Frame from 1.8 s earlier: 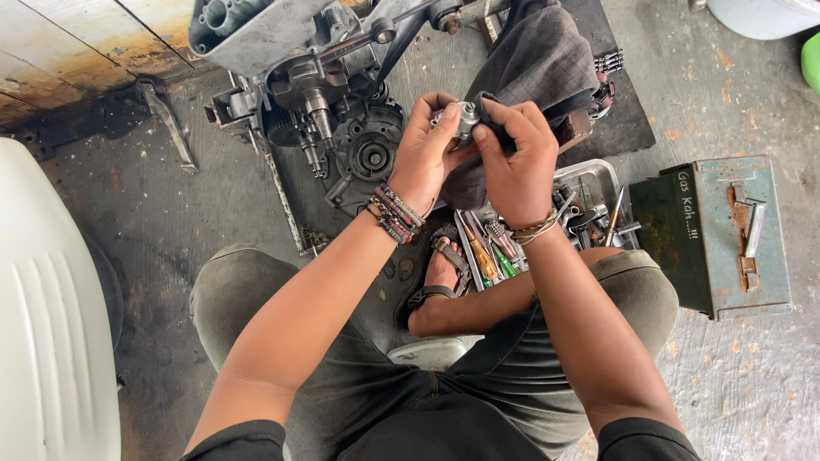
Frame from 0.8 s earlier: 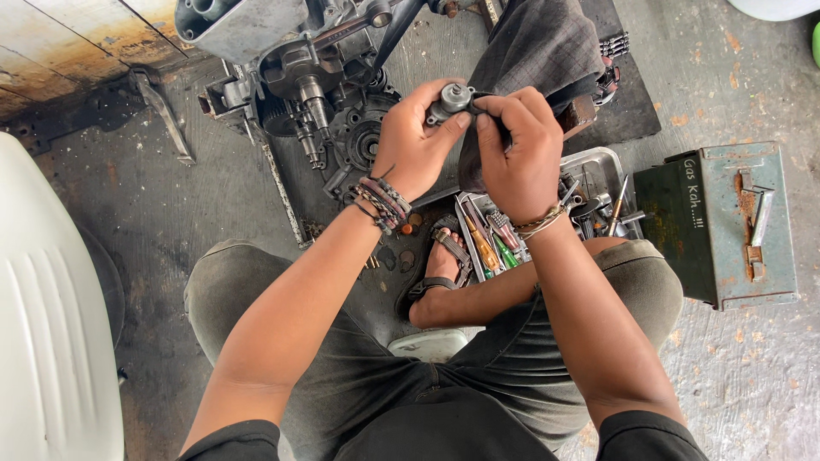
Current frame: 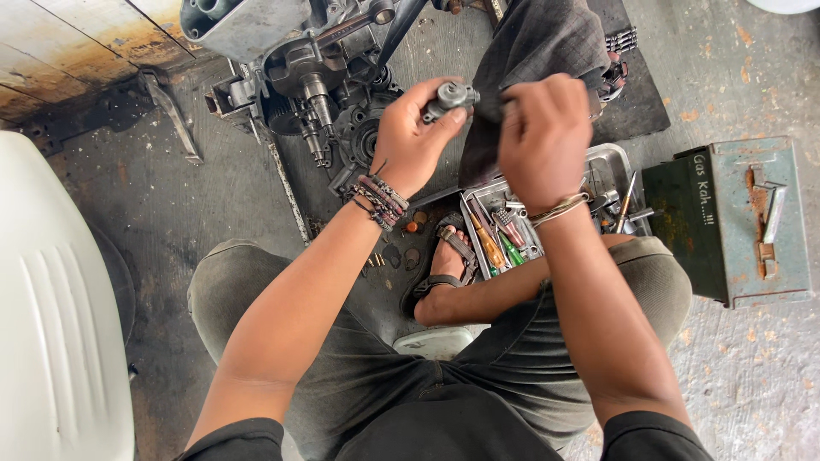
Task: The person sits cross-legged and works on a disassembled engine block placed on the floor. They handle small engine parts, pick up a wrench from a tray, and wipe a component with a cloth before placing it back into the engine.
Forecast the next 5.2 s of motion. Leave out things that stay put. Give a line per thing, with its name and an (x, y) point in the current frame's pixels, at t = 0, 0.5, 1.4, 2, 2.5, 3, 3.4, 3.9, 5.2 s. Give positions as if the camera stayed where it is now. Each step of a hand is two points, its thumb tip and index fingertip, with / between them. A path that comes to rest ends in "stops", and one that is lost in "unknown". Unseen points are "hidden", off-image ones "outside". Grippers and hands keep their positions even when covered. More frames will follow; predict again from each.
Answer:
small grey metal carburetor part: (450, 100) (449, 101) (449, 100) (449, 105) (447, 110) (449, 120) (450, 123) (445, 111) (467, 119)
left hand: (462, 114)/(465, 84) (463, 113)/(466, 85) (457, 117)/(463, 84) (454, 121)/(463, 91) (449, 126)/(463, 94) (435, 135)/(454, 111) (453, 138)/(452, 112) (442, 129)/(454, 92) (459, 138)/(478, 90)
right hand: (518, 101)/(511, 96) (485, 109)/(478, 103) (525, 101)/(510, 96) (490, 123)/(484, 120) (483, 117)/(474, 110) (489, 111)/(478, 103) (487, 117)/(474, 109) (494, 119)/(476, 113) (470, 114)/(469, 107)

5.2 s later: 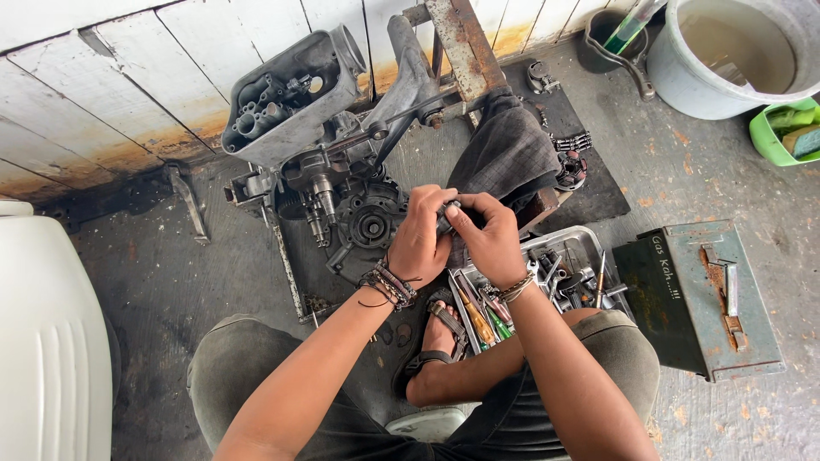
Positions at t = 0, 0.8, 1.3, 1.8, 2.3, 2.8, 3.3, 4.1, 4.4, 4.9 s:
small grey metal carburetor part: (448, 213) (443, 204) (440, 200) (442, 205) (438, 207) (439, 210) (444, 207) (434, 197) (422, 187) (424, 181)
left hand: (443, 227)/(455, 192) (450, 216)/(448, 190) (446, 208)/(446, 184) (450, 213)/(450, 194) (445, 213)/(444, 198) (449, 211)/(438, 204) (447, 209)/(441, 199) (447, 204)/(443, 173) (437, 201)/(431, 172) (424, 186)/(433, 201)
right hand: (451, 209)/(450, 203) (456, 204)/(464, 191) (462, 201)/(468, 196) (456, 206)/(460, 196) (452, 208)/(458, 201) (448, 212)/(454, 197) (445, 212)/(460, 198) (463, 207)/(451, 194) (466, 205)/(453, 191) (443, 216)/(436, 192)

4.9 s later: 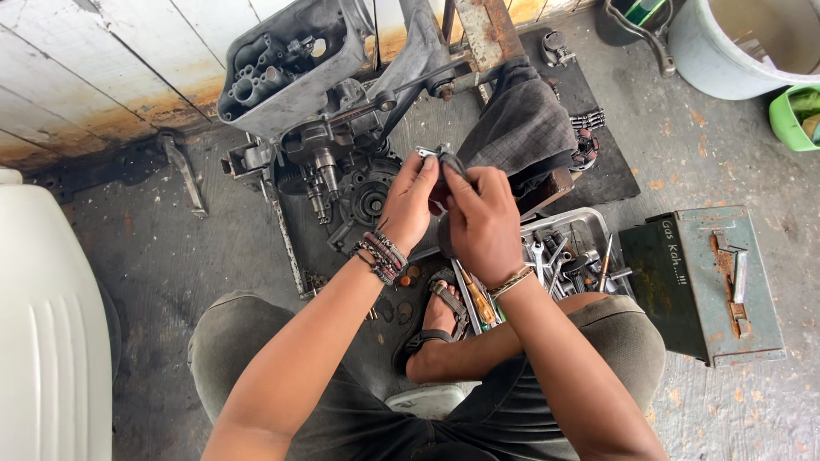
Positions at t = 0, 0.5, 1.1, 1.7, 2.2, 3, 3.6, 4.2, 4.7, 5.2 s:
small grey metal carburetor part: (433, 156) (435, 164) (457, 178) (451, 171) (456, 186) (461, 177) (447, 175) (409, 203) (341, 260) (342, 260)
dark grey cloth: (521, 125) (520, 125) (523, 124) (524, 125) (522, 125) (522, 125) (522, 126) (496, 160) stops
left hand: (433, 162)/(441, 177) (439, 166)/(449, 163) (452, 175)/(458, 153) (446, 171)/(448, 160) (452, 171)/(452, 158) (447, 175)/(440, 175) (457, 187)/(445, 169) (425, 212)/(414, 197) (350, 267)/(346, 249) (349, 267)/(339, 249)
right hand: (452, 194)/(446, 168) (444, 189)/(444, 160) (452, 192)/(464, 157) (456, 194)/(458, 160) (458, 202)/(459, 160) (464, 187)/(472, 158) (469, 182)/(473, 172) (427, 202)/(431, 193) (351, 256)/(348, 250) (353, 256)/(346, 251)

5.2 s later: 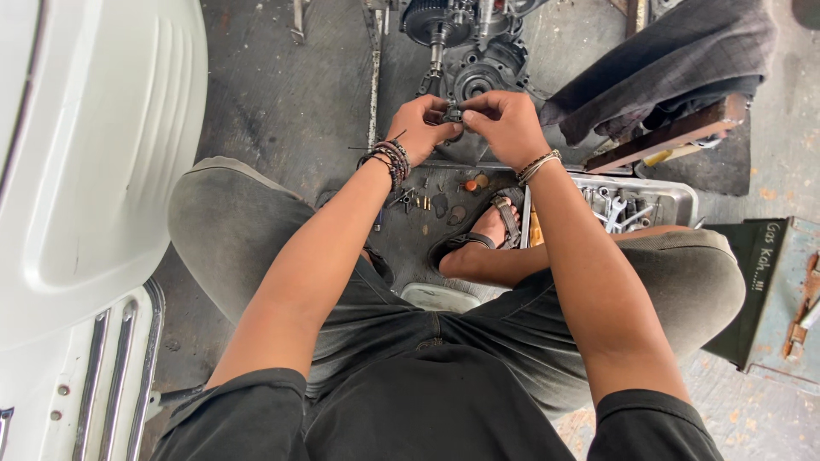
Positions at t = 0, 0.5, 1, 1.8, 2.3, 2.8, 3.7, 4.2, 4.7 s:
small grey metal carburetor part: (452, 115) (452, 130) (455, 136) (459, 176) (458, 183) (454, 186) (453, 188) (451, 180) (452, 166)
left hand: (457, 125)/(450, 106) (447, 137)/(455, 115) (449, 139)/(457, 120) (455, 178)/(455, 167) (455, 183)/(454, 171) (451, 186)/(451, 176) (450, 186)/(447, 177) (447, 179)/(445, 169) (450, 166)/(449, 157)
right hand: (468, 113)/(463, 107) (464, 127)/(462, 120) (474, 122)/(474, 132) (468, 176)/(470, 173) (479, 180)/(482, 182) (477, 193)/(492, 186) (477, 195)/(490, 184) (479, 188)/(489, 189) (487, 163)/(487, 162)

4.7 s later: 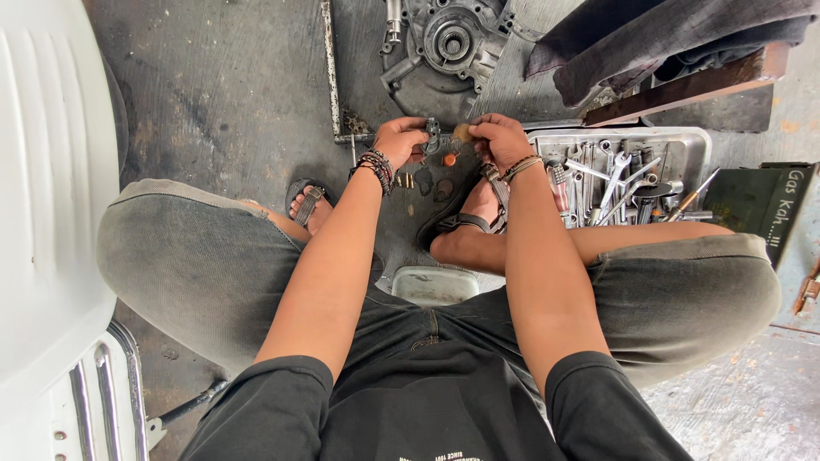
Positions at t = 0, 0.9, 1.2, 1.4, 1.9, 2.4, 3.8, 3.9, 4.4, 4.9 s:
small grey metal carburetor part: (432, 134) (436, 133) (433, 133) (434, 134) (431, 133) (437, 139) (422, 119) (421, 119) (425, 115) (430, 113)
thin round brown mesh disc: (463, 132) (461, 118) (465, 109) (460, 105) (454, 120) (455, 127) (444, 126) (442, 127) (442, 123) (444, 120)
left hand: (430, 136)/(428, 124) (430, 134)/(431, 120) (429, 134)/(429, 121) (429, 134)/(430, 121) (428, 132)/(428, 118) (432, 137)/(434, 124) (425, 126)/(424, 108) (426, 126)/(424, 106) (429, 123)/(433, 100) (418, 112)/(434, 91)
right hand: (472, 129)/(472, 127) (471, 113)/(469, 110) (475, 108)/(475, 105) (473, 115)/(475, 102) (467, 119)/(462, 107) (465, 120)/(453, 111) (456, 129)/(454, 119) (454, 128)/(454, 120) (453, 123)/(452, 117) (455, 121)/(451, 111)

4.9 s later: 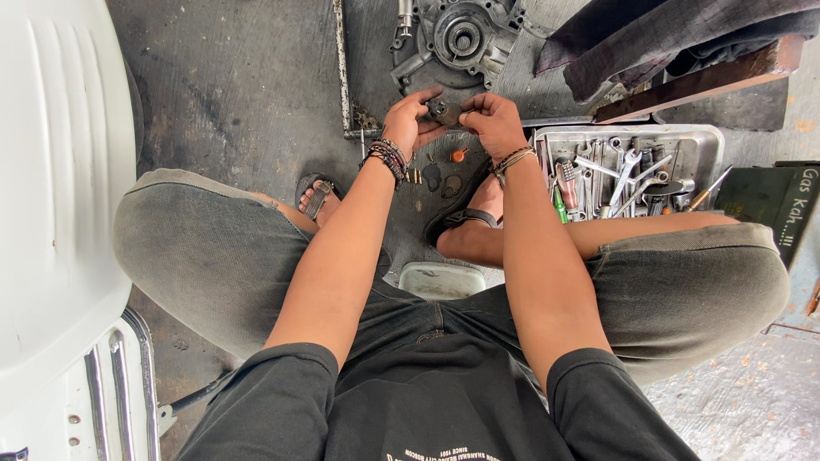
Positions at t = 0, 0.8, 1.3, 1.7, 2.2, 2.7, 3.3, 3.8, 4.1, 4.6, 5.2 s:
small grey metal carburetor part: (437, 110) (438, 110) (437, 109) (439, 98) (457, 79) (456, 78) (456, 74) stops
thin round brown mesh disc: (451, 117) (452, 117) (451, 114) (452, 106) (474, 78) (472, 77) (474, 71) stops
left hand: (426, 109)/(441, 88) (430, 109)/(443, 91) (430, 109)/(443, 90) (433, 97)/(448, 82) (453, 74)/(462, 63) (450, 74)/(455, 56) (451, 72)/(457, 50) (447, 65)/(456, 49) (446, 63)/(457, 49) (442, 59)/(457, 48) (447, 70)/(458, 48)
right hand: (462, 118)/(458, 108) (463, 118)/(460, 108) (461, 111)/(464, 107) (458, 107)/(461, 108) (483, 70)/(482, 73) (482, 70)/(481, 71) (480, 75)/(486, 63) (488, 69)/(487, 62) (492, 77)/(489, 65) stops

